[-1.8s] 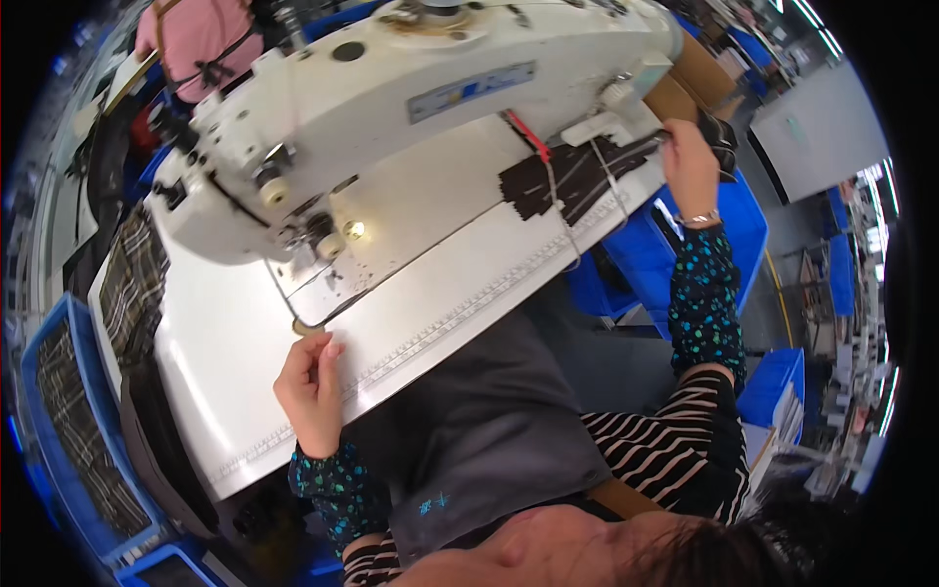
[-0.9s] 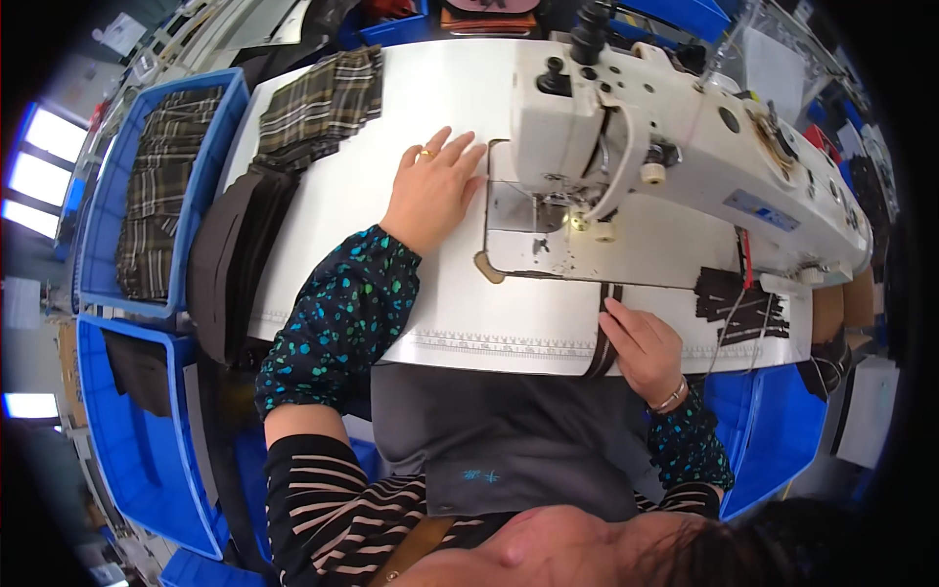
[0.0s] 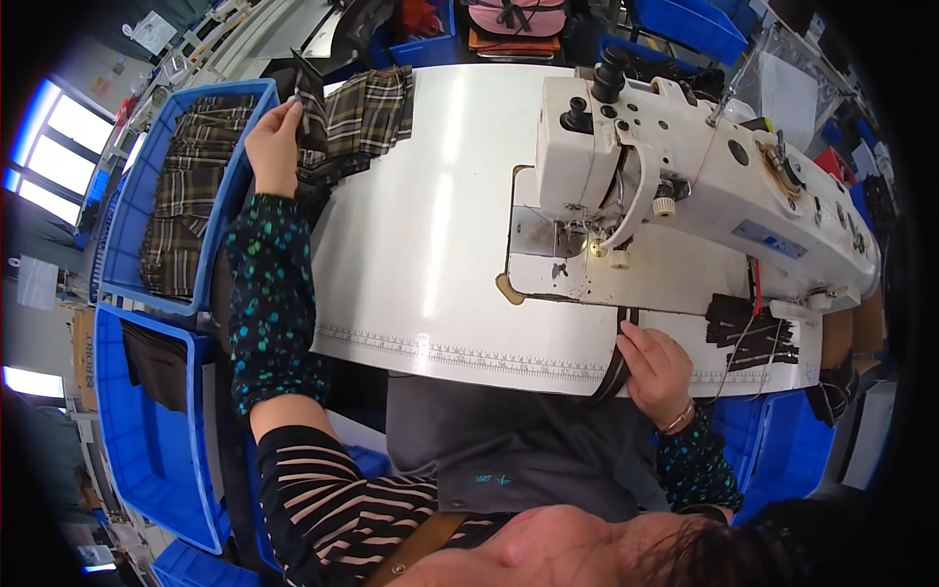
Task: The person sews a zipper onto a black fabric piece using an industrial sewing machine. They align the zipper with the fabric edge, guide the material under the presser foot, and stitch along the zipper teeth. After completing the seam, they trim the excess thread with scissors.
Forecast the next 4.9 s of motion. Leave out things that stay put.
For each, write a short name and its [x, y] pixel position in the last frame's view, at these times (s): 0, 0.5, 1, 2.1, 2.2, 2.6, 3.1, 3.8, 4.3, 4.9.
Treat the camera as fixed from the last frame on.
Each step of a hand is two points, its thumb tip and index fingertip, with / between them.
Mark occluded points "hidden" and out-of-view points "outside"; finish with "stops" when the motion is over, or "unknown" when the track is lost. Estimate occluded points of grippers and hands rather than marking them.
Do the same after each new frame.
dark brown zipper: [621, 357] [565, 366] [570, 350] [590, 342] [590, 344] [583, 345] [582, 341] [585, 301] [576, 310] [565, 322]
plaid fabric piece: [311, 117] [528, 339] [535, 337] [550, 321] [551, 322] [558, 326] [557, 327] [557, 302] [571, 309] [573, 313]
left hand: [295, 104]/[300, 101] [492, 349]/[497, 338] [527, 268]/[544, 239] [504, 300]/[516, 301] [508, 298]/[518, 291] [531, 297]/[551, 260] [536, 302]/[553, 259] [529, 359]/[542, 315] [547, 315]/[554, 264] [543, 315]/[552, 263]
right hand: [631, 360]/[623, 336] [563, 338]/[557, 316] [558, 326]/[568, 313] [584, 305]/[570, 278] [576, 302]/[566, 274] [575, 305]/[566, 279] [581, 298]/[569, 280] [564, 369]/[556, 345] [554, 410]/[548, 382] [563, 310]/[554, 285]

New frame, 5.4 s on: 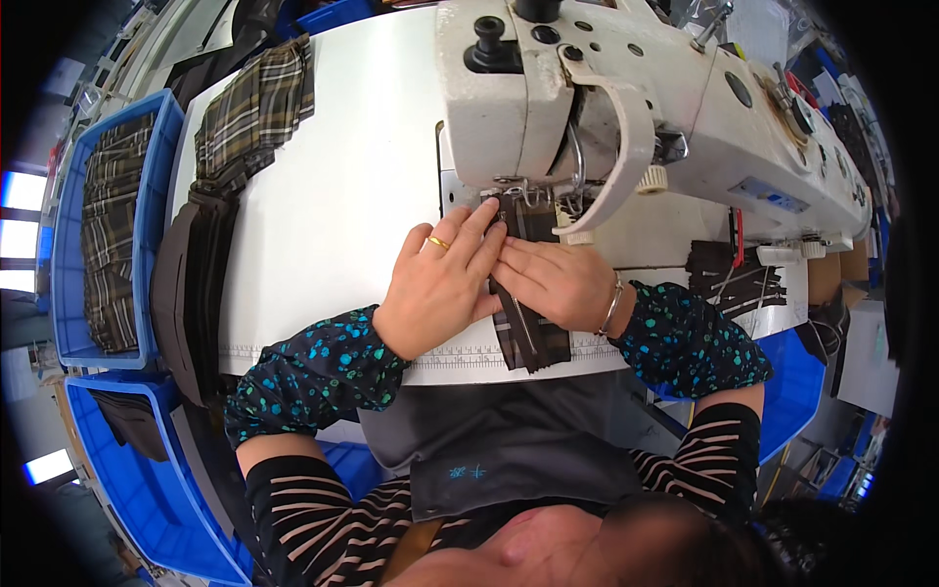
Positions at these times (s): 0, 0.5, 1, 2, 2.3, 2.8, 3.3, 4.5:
left hand: [491, 299]/[499, 223] [500, 301]/[493, 228] [507, 310]/[495, 231] [506, 312]/[498, 228] [502, 310]/[499, 228] [508, 302]/[505, 222] [508, 303]/[509, 238] [492, 385]/[508, 369]
right hand: [517, 288]/[499, 263] [536, 290]/[519, 217] [540, 298]/[521, 228] [546, 296]/[514, 224] [532, 294]/[519, 226] [541, 287]/[524, 219] [544, 286]/[532, 254] [531, 375]/[534, 373]

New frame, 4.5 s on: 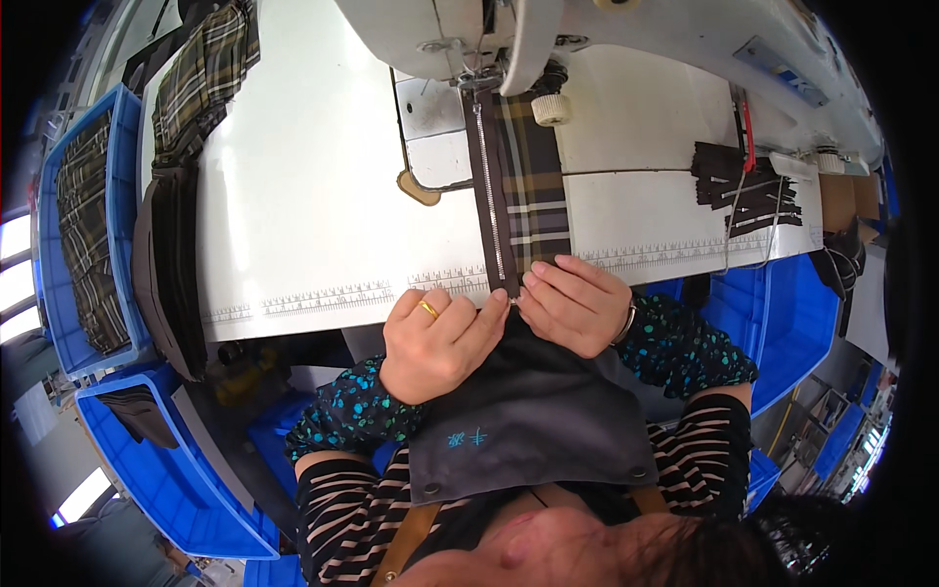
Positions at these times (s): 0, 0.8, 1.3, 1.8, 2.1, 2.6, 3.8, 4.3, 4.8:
dark brown zipper: [489, 198] [490, 190] [489, 190] [490, 188] [492, 190] [493, 189] [487, 191] [474, 217] [493, 208]
plaid fabric piece: [534, 194] [531, 191] [532, 186] [530, 187] [531, 196] [528, 194] [524, 193] [527, 231] [541, 248]
black fabric panel with slot: hidden hidden hidden hidden hidden hidden [356, 240] [427, 266] [448, 252]
left hand: [484, 314]/[499, 294] [484, 295]/[486, 290] [488, 286]/[493, 268] [490, 288]/[496, 266] [498, 297]/[496, 288] [506, 298]/[499, 288] [384, 267]/[384, 242] [459, 148]/[445, 131] [467, 196]/[481, 146]
right hand: [527, 300]/[529, 297] [515, 219]/[519, 199] [545, 268]/[532, 240] [506, 227]/[503, 192] [499, 210]/[484, 146] [504, 215]/[489, 148] [499, 218]/[492, 145] [502, 220]/[499, 168] [497, 220]/[510, 177]

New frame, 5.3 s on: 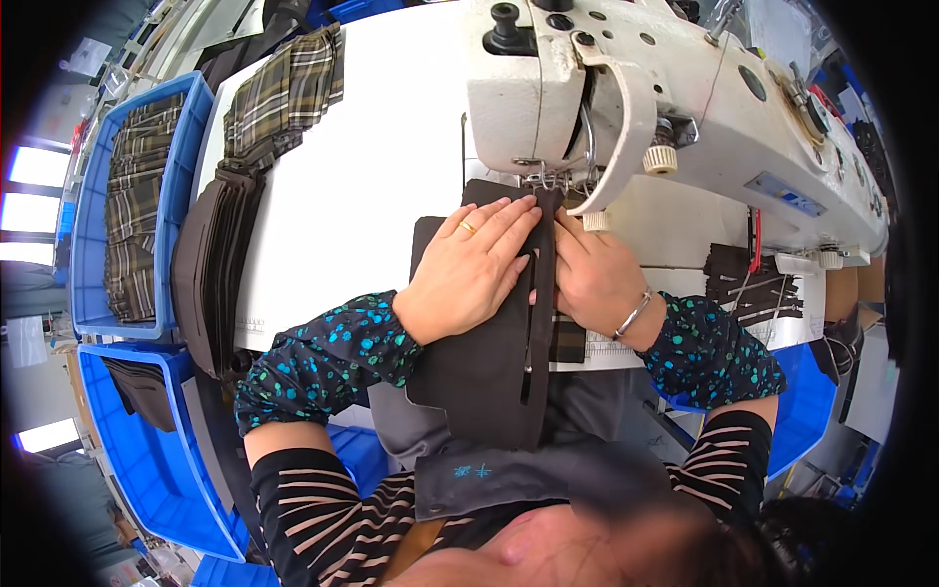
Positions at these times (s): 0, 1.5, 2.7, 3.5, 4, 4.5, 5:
black fabric panel with slot: [481, 313] [482, 275] stops
right hand: [538, 296]/[543, 245] [541, 298]/[538, 238] [542, 302]/[542, 243] [549, 284]/[551, 221] [542, 285]/[545, 220] stops

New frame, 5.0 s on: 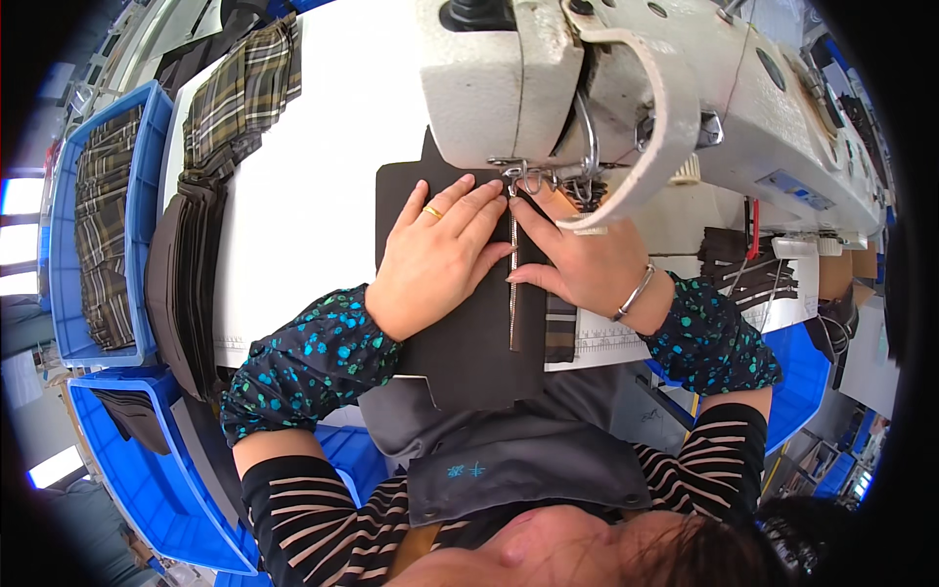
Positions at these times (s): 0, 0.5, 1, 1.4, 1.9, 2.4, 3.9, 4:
plaid fabric piece: [560, 316] [566, 309] [566, 309] [564, 270] [562, 262] [563, 261] [567, 323] [567, 324]
left hand: [499, 247]/[497, 202] [501, 244]/[499, 192] [502, 295]/[500, 240] [483, 365]/[501, 341] [457, 342]/[476, 325] [477, 360]/[492, 338] [498, 355]/[512, 307] [485, 304]/[495, 224]
right hand: [518, 278]/[521, 206] [520, 266]/[519, 200] [523, 260]/[524, 209] [565, 342]/[568, 318] [534, 363]/[523, 342] [541, 367]/[528, 346] [525, 308]/[511, 230] [525, 310]/[510, 230]

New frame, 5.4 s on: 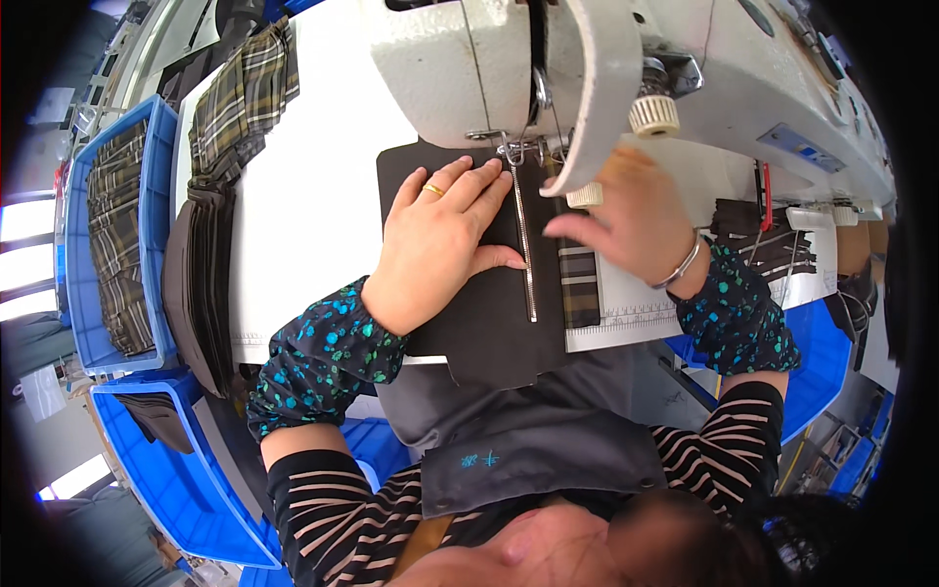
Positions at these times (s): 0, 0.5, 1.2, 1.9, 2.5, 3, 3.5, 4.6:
dark brown zipper: [524, 235] [526, 230] [523, 238] [525, 234] [526, 224] [523, 218] [516, 196] [515, 189]
plaid fabric piece: [577, 264] [575, 249] [580, 302] [581, 298] [581, 288] [580, 298] [571, 262] hidden
black fabric panel with slot: [472, 242] [473, 240] [473, 245] [472, 242] [472, 234] [472, 227] [469, 200] [468, 192]
left hand: [510, 261]/[504, 173] [511, 254]/[506, 167] [517, 284]/[502, 196] [512, 278]/[507, 193] [516, 265]/[508, 182] [517, 288]/[513, 212] [512, 255]/[504, 183] [509, 251]/[503, 177]
right hand: [553, 232]/[553, 187] [618, 116]/[610, 110] [540, 283]/[526, 212] [540, 276]/[526, 205] [543, 265]/[524, 191] [548, 288]/[531, 209] [537, 255]/[544, 194] [534, 267]/[534, 203]

